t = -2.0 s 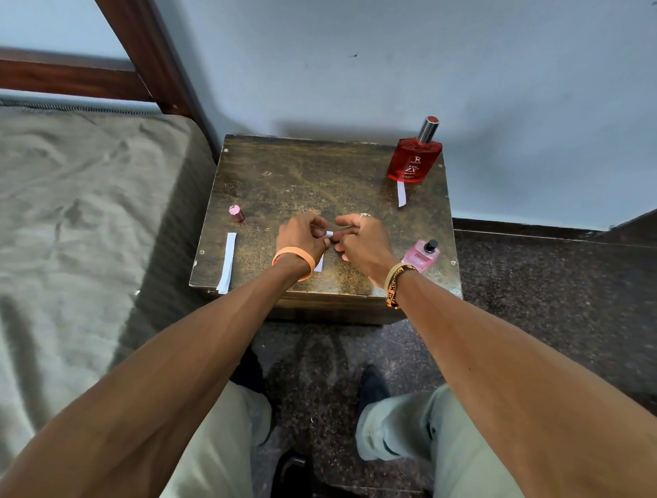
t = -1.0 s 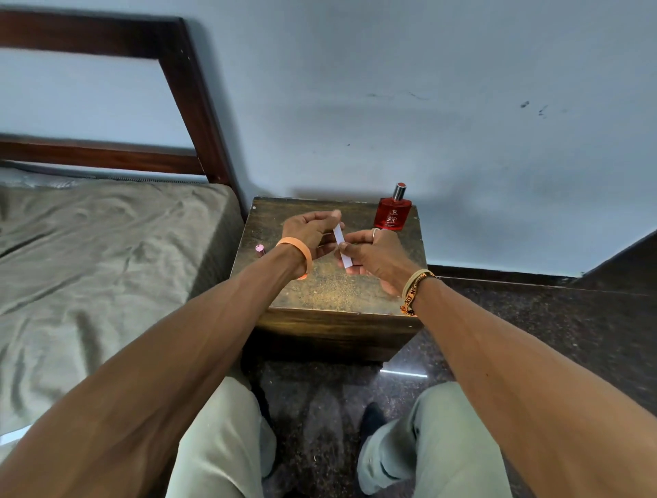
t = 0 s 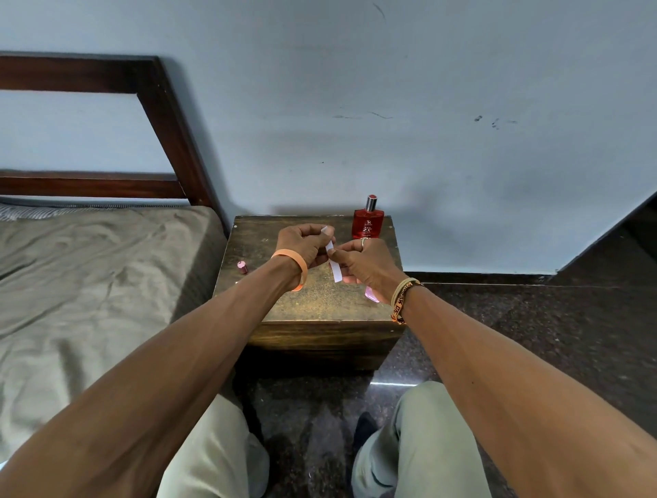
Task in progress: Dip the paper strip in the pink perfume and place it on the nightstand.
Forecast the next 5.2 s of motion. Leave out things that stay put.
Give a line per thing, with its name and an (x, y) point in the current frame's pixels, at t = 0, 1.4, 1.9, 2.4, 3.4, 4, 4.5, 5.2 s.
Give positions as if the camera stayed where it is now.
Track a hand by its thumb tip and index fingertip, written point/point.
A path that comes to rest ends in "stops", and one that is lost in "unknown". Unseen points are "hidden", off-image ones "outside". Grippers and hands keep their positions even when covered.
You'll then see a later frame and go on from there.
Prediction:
white paper strip: (335, 263) (365, 297) (348, 269) (300, 231) (298, 235) (298, 241) (300, 242) (296, 248)
pink perfume bottle: (372, 294) (376, 288) (364, 273) (349, 231) (315, 251) (316, 254) (317, 250) (321, 258)
left hand: (330, 231)/(331, 232) (365, 273)/(366, 275) (342, 244)/(348, 244) (293, 192)/(297, 193) (291, 201)/(294, 199) (288, 215)/(294, 208) (293, 215)/(297, 211) (291, 219)/(293, 218)
right hand: (329, 253)/(332, 254) (370, 290)/(372, 279) (357, 258)/(364, 258) (337, 241)/(333, 184) (321, 248)/(299, 203) (312, 249)/(298, 206) (316, 247)/(304, 212) (308, 254)/(305, 211)

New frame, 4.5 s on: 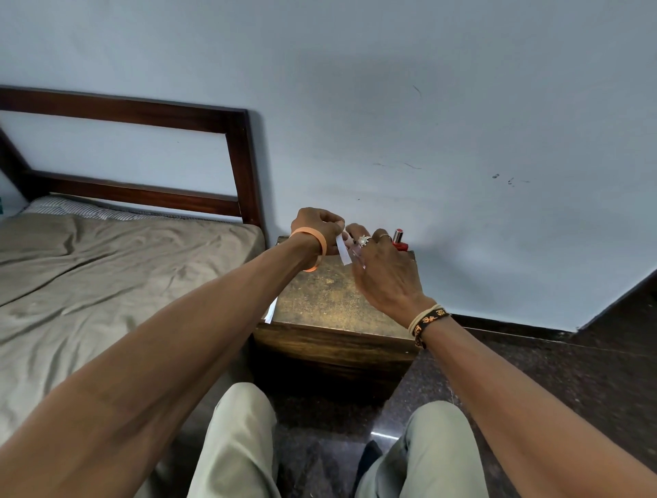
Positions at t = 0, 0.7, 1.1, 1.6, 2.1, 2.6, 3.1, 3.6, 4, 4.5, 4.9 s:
white paper strip: (344, 249) (339, 255) (352, 294) (374, 305) (377, 308) (324, 286) (274, 286) (279, 286) (344, 275) (387, 294) (385, 299)
pink perfume bottle: (357, 255) (360, 261) (375, 284) (391, 299) (393, 303) (391, 305) stops
small metallic pink cap: (282, 277) (282, 277) (282, 277) (282, 277) (282, 277) (282, 277) (282, 277) (287, 275) (353, 261) (395, 280) (395, 287)
left hand: (340, 230)/(344, 227) (337, 233)/(340, 233) (356, 272)/(360, 271) (377, 286)/(380, 284) (380, 291)/(382, 289) (323, 270)/(325, 267) (269, 272)/(270, 269) (276, 271)/(279, 270) (342, 256)/(345, 255) (388, 275)/(391, 274) (388, 281)/(390, 280)
right hand: (357, 252)/(351, 226) (351, 256)/(352, 225) (362, 287)/(363, 283) (383, 300)/(391, 288) (383, 304)/(386, 296) (370, 275)/(378, 255) (290, 279)/(291, 265) (289, 278)/(284, 272) (355, 265)/(350, 255) (400, 286)/(392, 274) (396, 293)/(390, 281)

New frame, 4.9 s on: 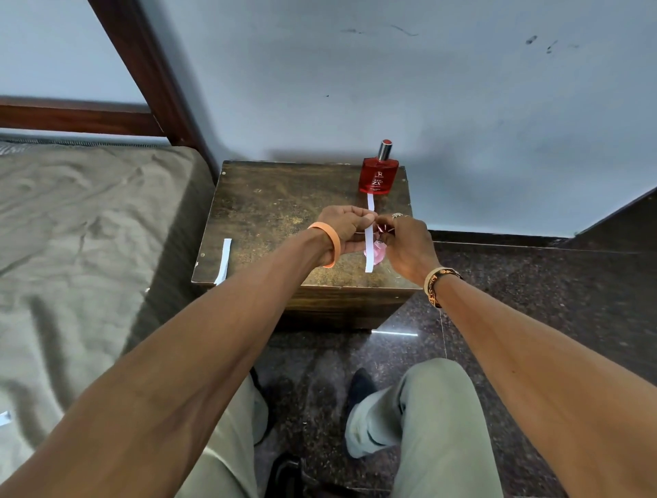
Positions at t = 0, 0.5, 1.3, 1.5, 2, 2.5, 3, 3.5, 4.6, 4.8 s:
white paper strip: (370, 249) (366, 255) (317, 229) (284, 241) (255, 237) (291, 266) (300, 255) (267, 212) (279, 264) (275, 248)
small metallic pink cap: (382, 229) (382, 231) (379, 243) stops
left hand: (372, 223)/(375, 220) (368, 231)/(371, 227) (336, 207)/(326, 200) (309, 219)/(299, 205) (261, 181)/(252, 192) (236, 169)/(232, 188) (260, 192)/(255, 201) (260, 195)/(255, 200) (294, 234)/(292, 223) (287, 232)/(283, 220)
right hand: (384, 237)/(375, 219) (381, 239)/(372, 222) (332, 193)/(330, 210) (309, 205)/(311, 214) (292, 203)/(288, 221) (307, 220)/(305, 250) (334, 218)/(333, 234) (316, 199)/(307, 224) (295, 223)/(300, 237) (288, 223)/(290, 229)

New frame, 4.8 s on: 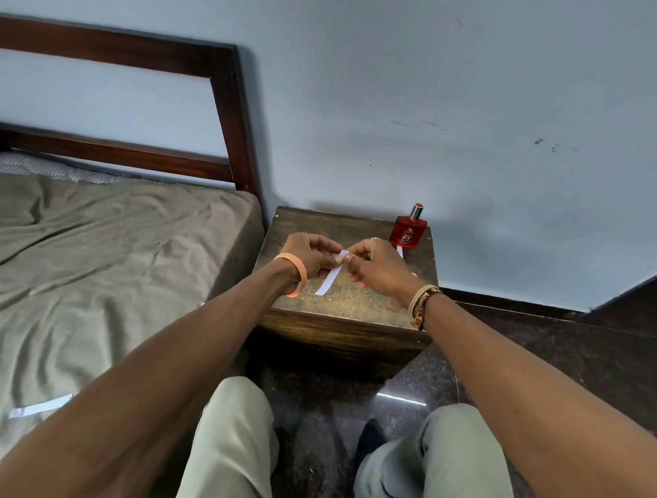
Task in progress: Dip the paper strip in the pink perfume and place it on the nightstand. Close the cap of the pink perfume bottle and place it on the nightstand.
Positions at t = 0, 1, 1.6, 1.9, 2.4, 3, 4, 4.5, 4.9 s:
white paper strip: (332, 275) (329, 249) stops
left hand: (341, 264)/(338, 254) (329, 239)/(329, 230) (331, 242)/(330, 234) (332, 235)/(331, 226) (377, 251)/(375, 240) (414, 294)/(412, 290) (408, 282)/(412, 281) (405, 285)/(410, 281) (409, 289)/(411, 284)
right hand: (344, 257)/(345, 261) (335, 233)/(333, 237) (337, 235)/(339, 234) (347, 231)/(351, 227) (400, 239)/(402, 232) (455, 277)/(451, 272) (413, 282)/(405, 278) (406, 279)/(404, 277) (406, 280)/(405, 277)

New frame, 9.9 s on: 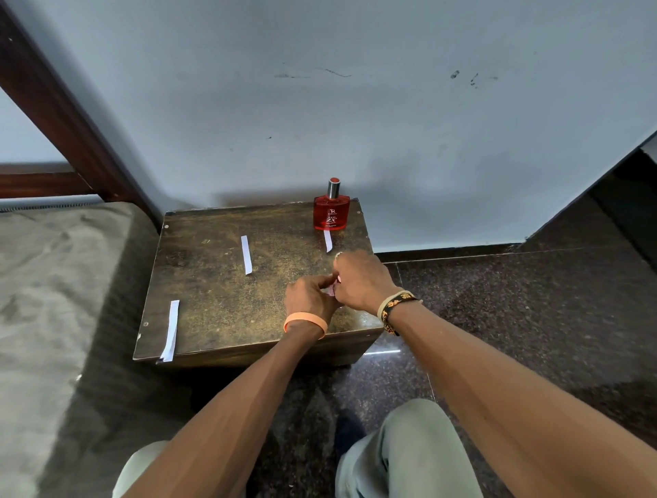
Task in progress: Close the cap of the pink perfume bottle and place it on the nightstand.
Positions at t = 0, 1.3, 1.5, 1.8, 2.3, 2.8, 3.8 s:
pink perfume bottle: (331, 290) (338, 294) (322, 296) (270, 292) (231, 245) (236, 230) (239, 234)
small metallic pink cap: (338, 279) (343, 282) (329, 284) (269, 276) (231, 231) (237, 216) (239, 218)
left hand: (340, 290)/(337, 279) (333, 290)/(338, 280) (317, 298)/(321, 286) (267, 299)/(268, 277) (231, 250)/(229, 230) (236, 236)/(235, 219) (239, 239)/(238, 220)
right hand: (331, 283)/(334, 272) (330, 290)/(337, 284) (320, 294)/(319, 289) (280, 287)/(274, 275) (240, 245)/(236, 229) (243, 233)/(240, 218) (243, 234)/(242, 221)

